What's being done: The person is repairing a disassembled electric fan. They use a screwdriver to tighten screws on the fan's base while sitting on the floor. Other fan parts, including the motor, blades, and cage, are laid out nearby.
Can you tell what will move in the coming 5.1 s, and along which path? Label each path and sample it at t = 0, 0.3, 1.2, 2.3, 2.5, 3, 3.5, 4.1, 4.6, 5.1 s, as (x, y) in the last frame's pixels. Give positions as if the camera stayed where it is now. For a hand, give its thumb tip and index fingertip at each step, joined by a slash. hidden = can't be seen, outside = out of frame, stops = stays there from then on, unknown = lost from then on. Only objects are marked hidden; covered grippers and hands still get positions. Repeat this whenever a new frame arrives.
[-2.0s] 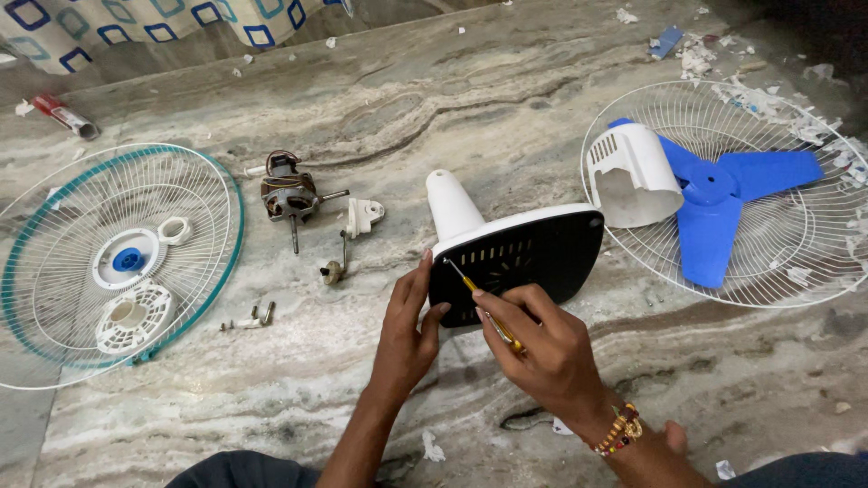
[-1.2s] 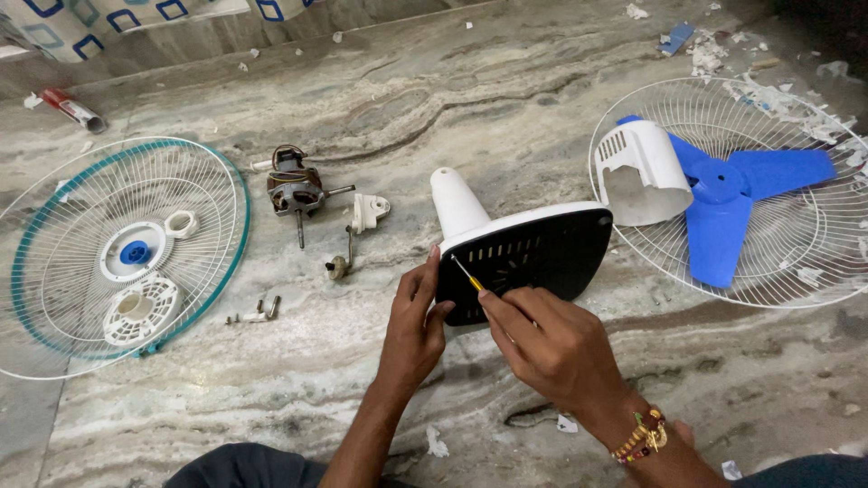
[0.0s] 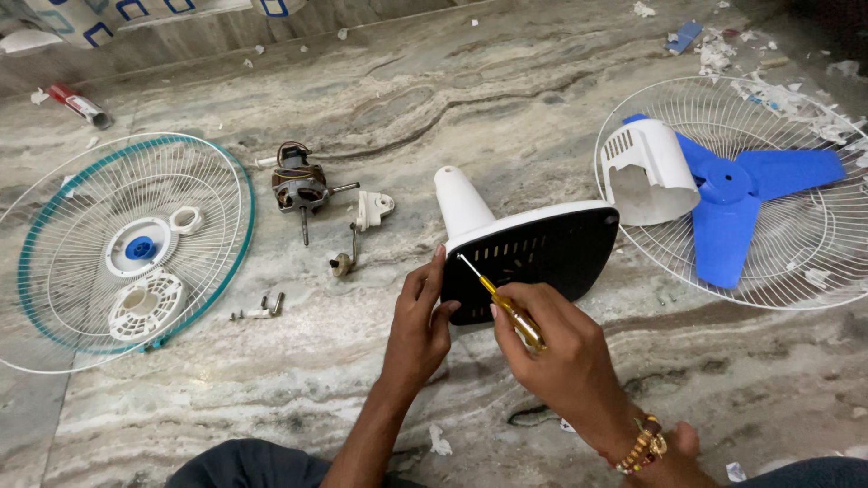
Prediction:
right hand: (499, 313)/(506, 293) (499, 319)/(496, 297) (492, 305)/(502, 298) (495, 307)/(501, 287) (495, 311)/(501, 296) (502, 292)/(502, 296) (504, 303)/(513, 286) (500, 310)/(499, 289) (495, 306)/(505, 303) (505, 299)/(515, 284)

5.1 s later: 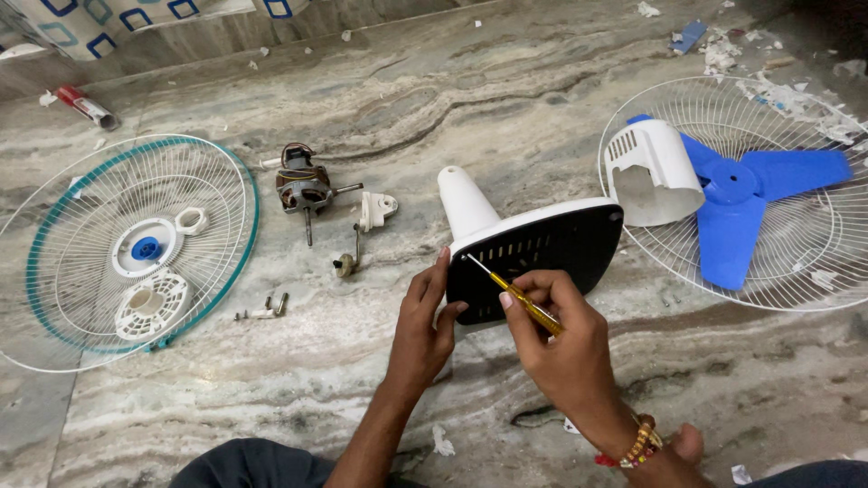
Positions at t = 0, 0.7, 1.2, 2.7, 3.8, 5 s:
yellow screwdriver: (514, 293) (505, 296) (496, 294) (506, 295) stops
right hand: (508, 300)/(518, 286) (502, 307)/(510, 289) (500, 313)/(504, 302) (499, 303)/(506, 286) (506, 286)/(507, 299) (505, 303)/(510, 281)

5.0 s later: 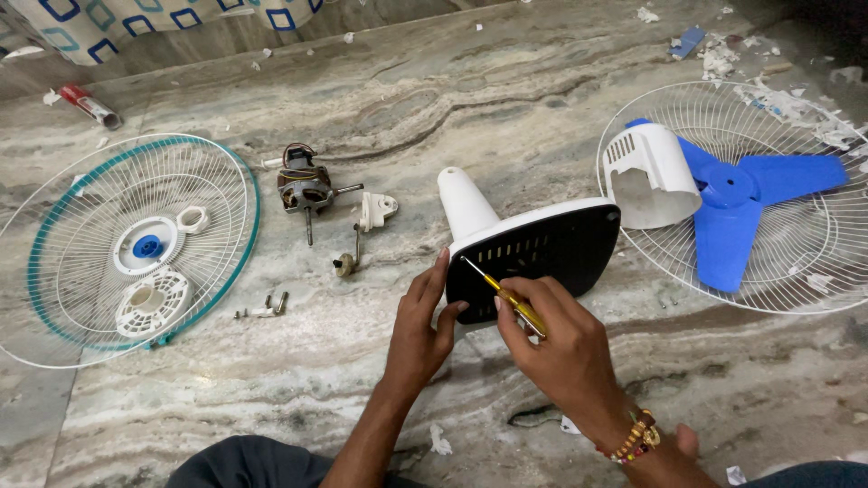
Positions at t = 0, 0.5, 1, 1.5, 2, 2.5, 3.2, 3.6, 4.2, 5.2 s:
right hand: (504, 307)/(509, 285) (499, 310)/(498, 286) (494, 302)/(503, 287) (505, 295)/(512, 284) (498, 301)/(508, 287) (493, 308)/(500, 288) (507, 285)/(505, 303) (497, 304)/(507, 298) (491, 305)/(508, 303) (492, 296)/(497, 312)

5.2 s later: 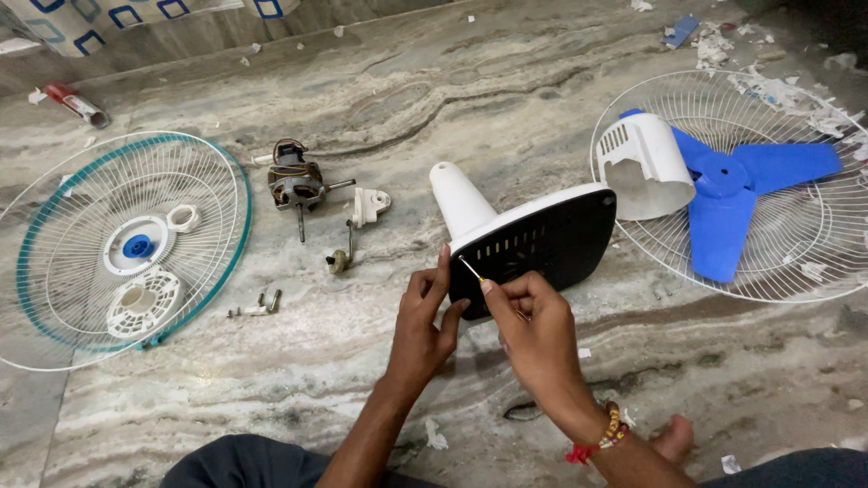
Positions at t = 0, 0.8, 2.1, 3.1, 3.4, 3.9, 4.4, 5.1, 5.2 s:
yellow screwdriver: (494, 290) (510, 282) (497, 291) stops
right hand: (487, 289)/(493, 305) (504, 280)/(510, 281) (492, 303)/(509, 305) (496, 285)/(507, 304) (502, 282)/(514, 301) (498, 296)/(512, 287) (495, 298)/(510, 286) (489, 296)/(506, 298) (491, 294)/(506, 299)

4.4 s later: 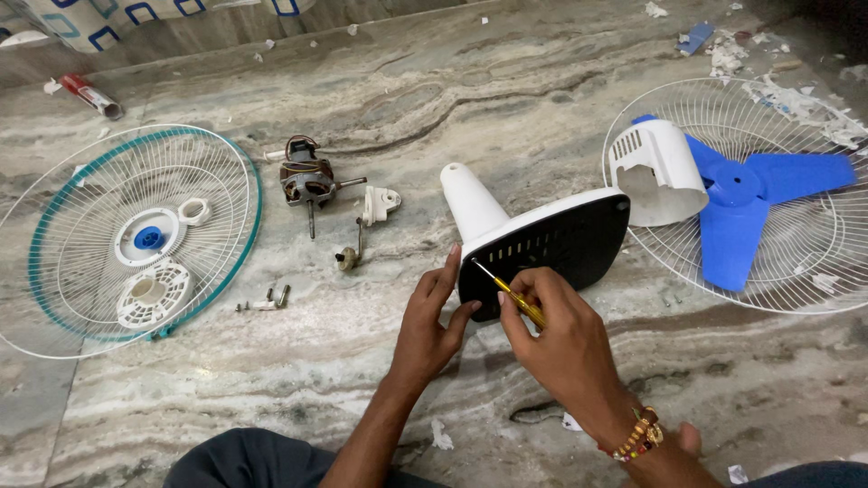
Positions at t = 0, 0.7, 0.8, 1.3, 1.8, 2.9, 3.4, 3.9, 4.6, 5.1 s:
yellow screwdriver: (510, 291) (507, 293) (509, 293) (505, 291) (552, 264) (658, 345) stops
left hand: (480, 308)/(459, 245) (478, 308)/(460, 247) (479, 307)/(461, 246) (480, 308)/(461, 248) (480, 309)/(456, 250) (467, 322)/(438, 268) (468, 314)/(445, 263) (475, 304)/(452, 253) stops
right hand: (505, 301)/(520, 290) (500, 298)/(516, 301) (501, 296)/(516, 303) (510, 286)/(514, 306) (561, 256)/(563, 280) (636, 302)/(655, 301) (682, 298)/(697, 295) (670, 296)/(672, 292) (681, 304)/(680, 302) (665, 297)/(678, 292)

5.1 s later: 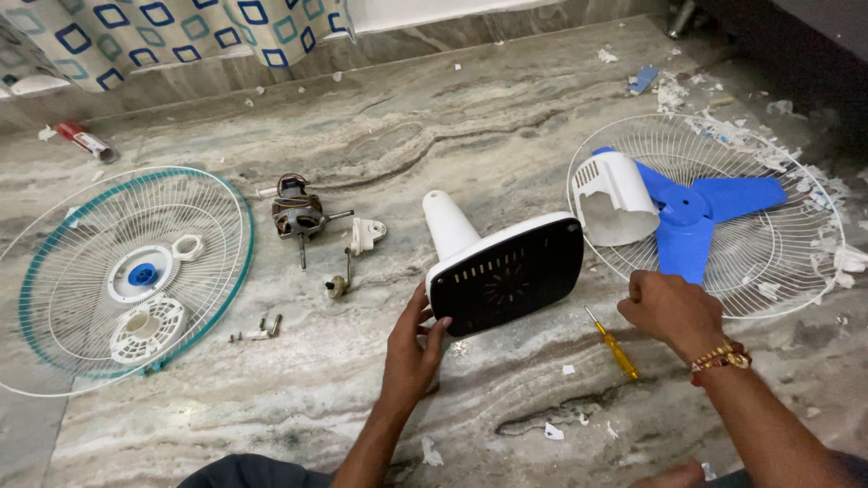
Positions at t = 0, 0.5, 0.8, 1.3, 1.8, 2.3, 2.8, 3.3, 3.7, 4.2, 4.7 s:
white fan base with black bottom: (499, 266) (497, 269) (500, 269) (498, 271) (501, 267) (495, 269) (470, 293) (485, 285) (490, 287) stops
small silver screw: hidden (600, 277) (567, 294) (539, 299) (553, 275) (528, 291) (526, 288) (513, 292) (503, 285) (450, 263) (448, 262)
left hand: (448, 323)/(426, 276) (450, 326)/(429, 280) (452, 326)/(431, 282) (458, 325)/(432, 280) (455, 322)/(441, 295) (435, 302)/(409, 274) (426, 286)/(388, 250) (458, 309)/(427, 256) (451, 304)/(417, 252) (459, 314)/(422, 254) (463, 316)/(429, 255)
right hand: (626, 309)/(637, 303) (610, 280)/(624, 284) (569, 301)/(577, 297) (550, 306)/(552, 297) (556, 285)/(559, 278) (535, 297)/(536, 289) (532, 296)/(534, 286) (521, 299)/(525, 287) (513, 290)/(513, 276) (458, 269)/(460, 259) (457, 270)/(462, 260)

